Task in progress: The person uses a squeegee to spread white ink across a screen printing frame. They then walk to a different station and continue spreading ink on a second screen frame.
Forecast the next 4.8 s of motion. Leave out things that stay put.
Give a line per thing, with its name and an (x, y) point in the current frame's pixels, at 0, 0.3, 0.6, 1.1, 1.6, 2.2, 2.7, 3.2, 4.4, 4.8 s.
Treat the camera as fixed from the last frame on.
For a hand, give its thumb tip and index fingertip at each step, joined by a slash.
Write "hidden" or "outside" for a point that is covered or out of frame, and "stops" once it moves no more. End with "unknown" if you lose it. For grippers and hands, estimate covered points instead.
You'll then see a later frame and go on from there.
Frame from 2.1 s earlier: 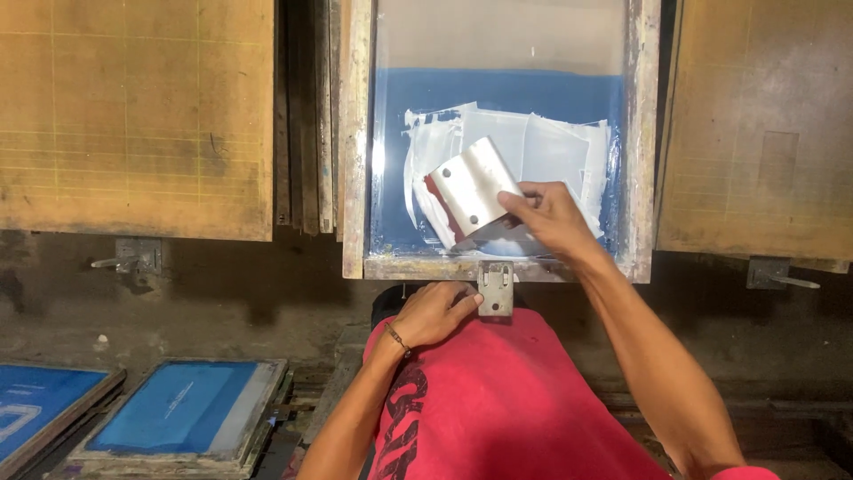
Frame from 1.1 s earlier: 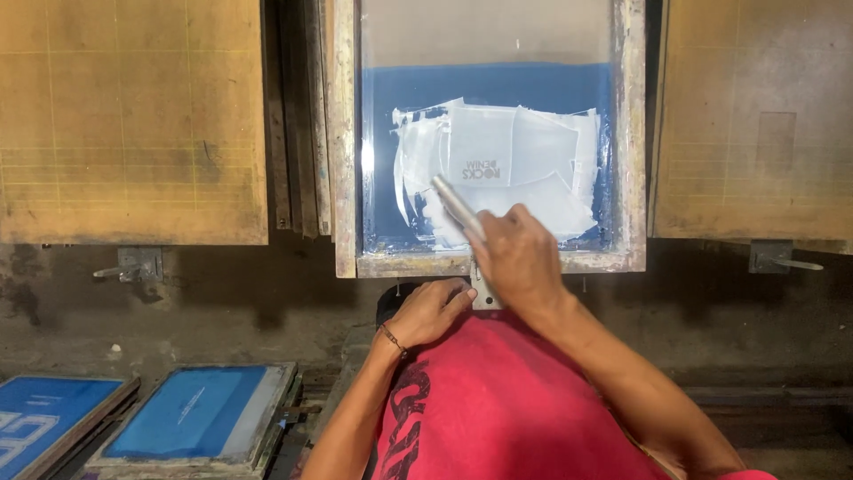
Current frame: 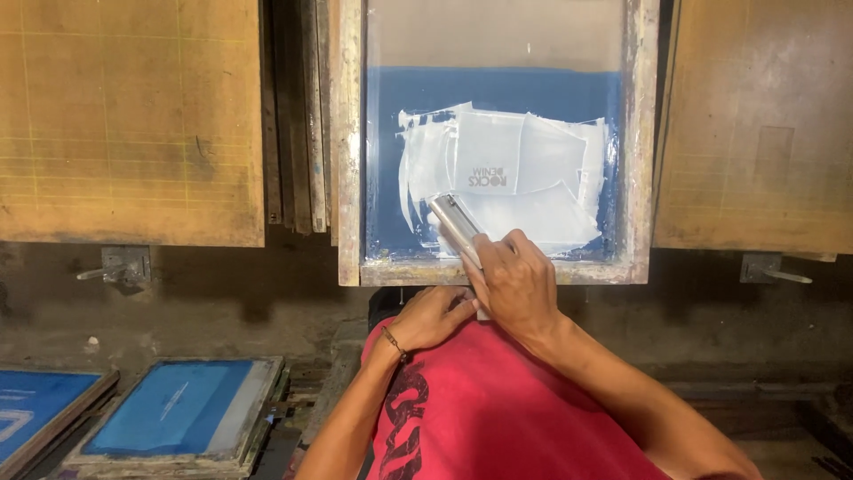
metal squeegee with red blade: (457, 228) (451, 233) (463, 218) (465, 192) (532, 184) (476, 245) (469, 235) (456, 217) (498, 234) (490, 221)
right hand: (465, 258)/(480, 252) (462, 261)/(480, 259) (484, 236)/(490, 236) (493, 197)/(488, 202) (570, 193)/(561, 191) (504, 264)/(504, 260) (489, 261)/(492, 256) (476, 238)/(482, 232) (525, 230)/(527, 235) (514, 218)/(517, 217)

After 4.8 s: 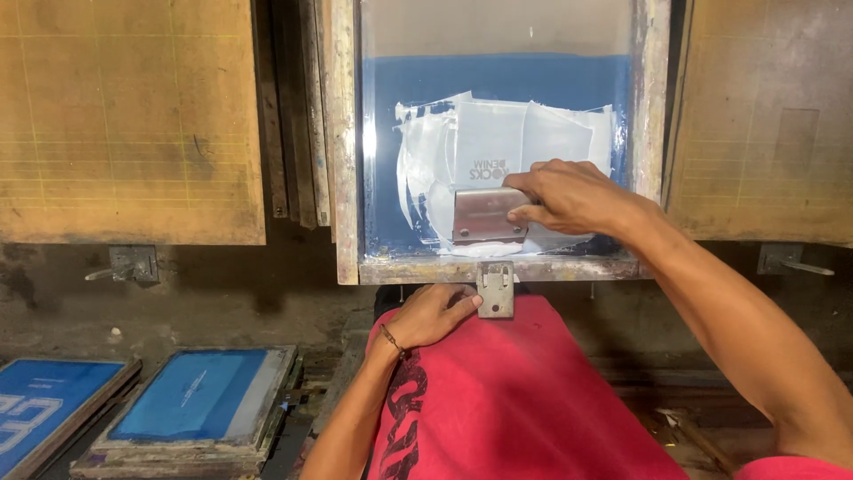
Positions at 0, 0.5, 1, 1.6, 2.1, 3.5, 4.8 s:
metal squeegee with red blade: (489, 217) (484, 211) (492, 201) (544, 168) (540, 141) (540, 118) (632, 168)
left hand: (480, 297)/(480, 302) (478, 297)/(479, 302) (479, 299)/(480, 303) (481, 297)/(473, 314) (483, 298)/(484, 302) (481, 301)/(481, 300) (493, 316)/(489, 316)
right hand: (513, 214)/(517, 213) (496, 210)/(504, 210) (508, 198)/(525, 199) (575, 167)/(565, 166) (549, 155)/(559, 157) (569, 138)/(567, 136) (669, 154)/(660, 168)

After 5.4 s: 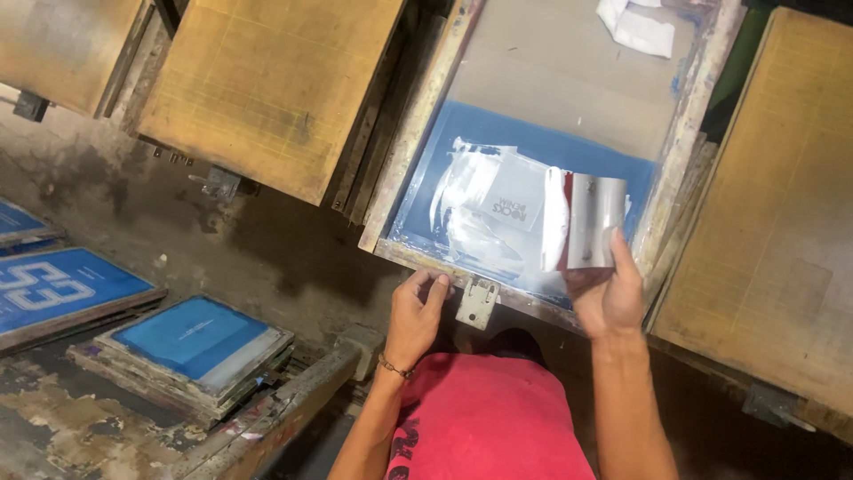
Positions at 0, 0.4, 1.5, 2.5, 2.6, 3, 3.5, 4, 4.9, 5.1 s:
metal squeegee with red blade: (585, 221) (478, 214) (77, 148) outside outside outside outside outside outside outside
left hand: (444, 276)/(454, 284) (392, 253)/(406, 258) (42, 218)/(68, 220) outside outside outside outside outside outside outside
right hand: (618, 226)/(589, 215) (512, 219)/(491, 213) (79, 131)/(88, 142) outside outside outside outside outside outside outside

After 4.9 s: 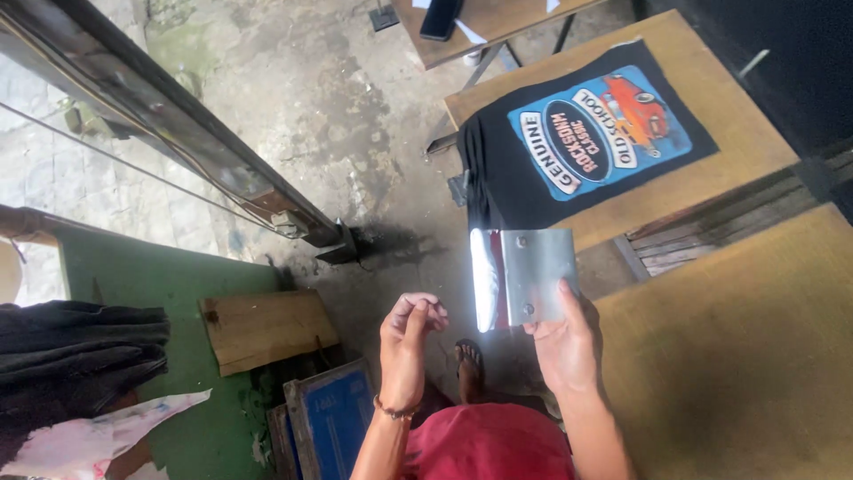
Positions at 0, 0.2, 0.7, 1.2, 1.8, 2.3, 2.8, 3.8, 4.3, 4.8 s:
metal squeegee with red blade: (524, 279) (489, 200) (397, 32) outside outside outside outside outside outside outside
left hand: (425, 302)/(438, 308) (403, 213)/(415, 219) (303, 36)/(315, 42) outside outside outside outside outside outside outside
right hand: (559, 282)/(543, 283) (520, 201)/(505, 201) (416, 30)/(410, 33) outside outside outside outside outside outside outside

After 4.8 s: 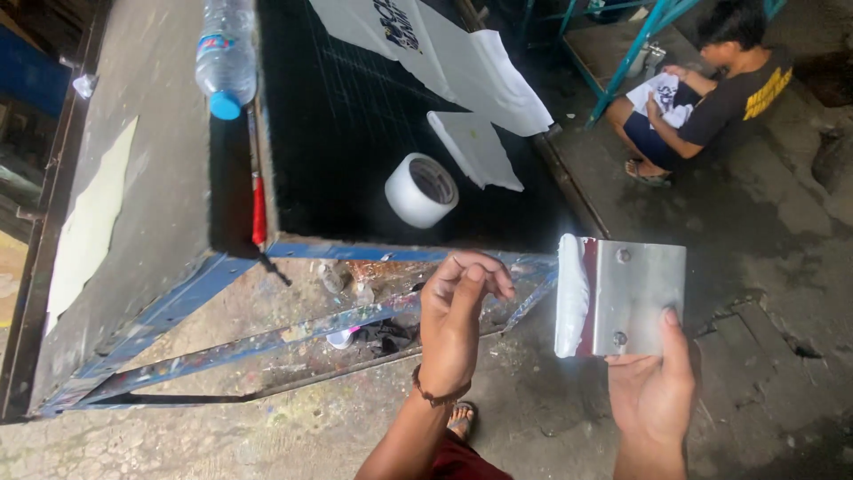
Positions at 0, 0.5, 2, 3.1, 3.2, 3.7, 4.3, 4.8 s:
metal squeegee with red blade: (620, 297) (645, 155) outside outside outside outside outside outside
left hand: (481, 267)/(501, 275) (575, 152)/(586, 160) outside outside outside outside outside outside
right hand: (670, 315)/(645, 284) (684, 148)/(659, 145) outside outside outside outside outside outside

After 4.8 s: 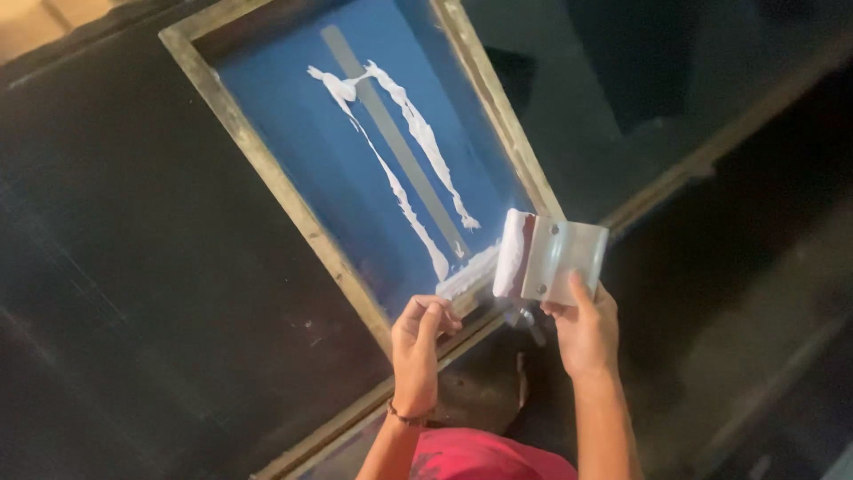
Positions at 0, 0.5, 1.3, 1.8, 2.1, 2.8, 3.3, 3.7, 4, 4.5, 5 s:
metal squeegee with red blade: (550, 259) (532, 186) (510, 164) (514, 155) (514, 149) (519, 142) (522, 140) (522, 146) (522, 149) (521, 154) (518, 140)
wooden screen frame with blue mesh and stripe stencil: (367, 153) (367, 153) (388, 147) (388, 144) (385, 142) (393, 135) (395, 137) (395, 138) (396, 141) (399, 141) (404, 148)
left hand: (436, 304)/(449, 311) (454, 249)/(466, 247) (356, 288)/(324, 286) (352, 287)/(325, 283) (352, 285)/(325, 281) (360, 285)/(333, 276) (359, 285)/(330, 279) (360, 286)/(331, 281) (360, 287)/(329, 281) (362, 285)/(328, 278) (354, 281)/(324, 276)
right hand: (573, 274)/(560, 265) (546, 178)/(537, 183) (518, 159)/(509, 149) (522, 147)/(515, 153) (520, 140)/(517, 152) (526, 131)/(524, 145) (525, 127)/(527, 141) (526, 131)/(528, 148) (526, 136)/(529, 150) (521, 142)/(524, 151) (530, 126)/(530, 140)

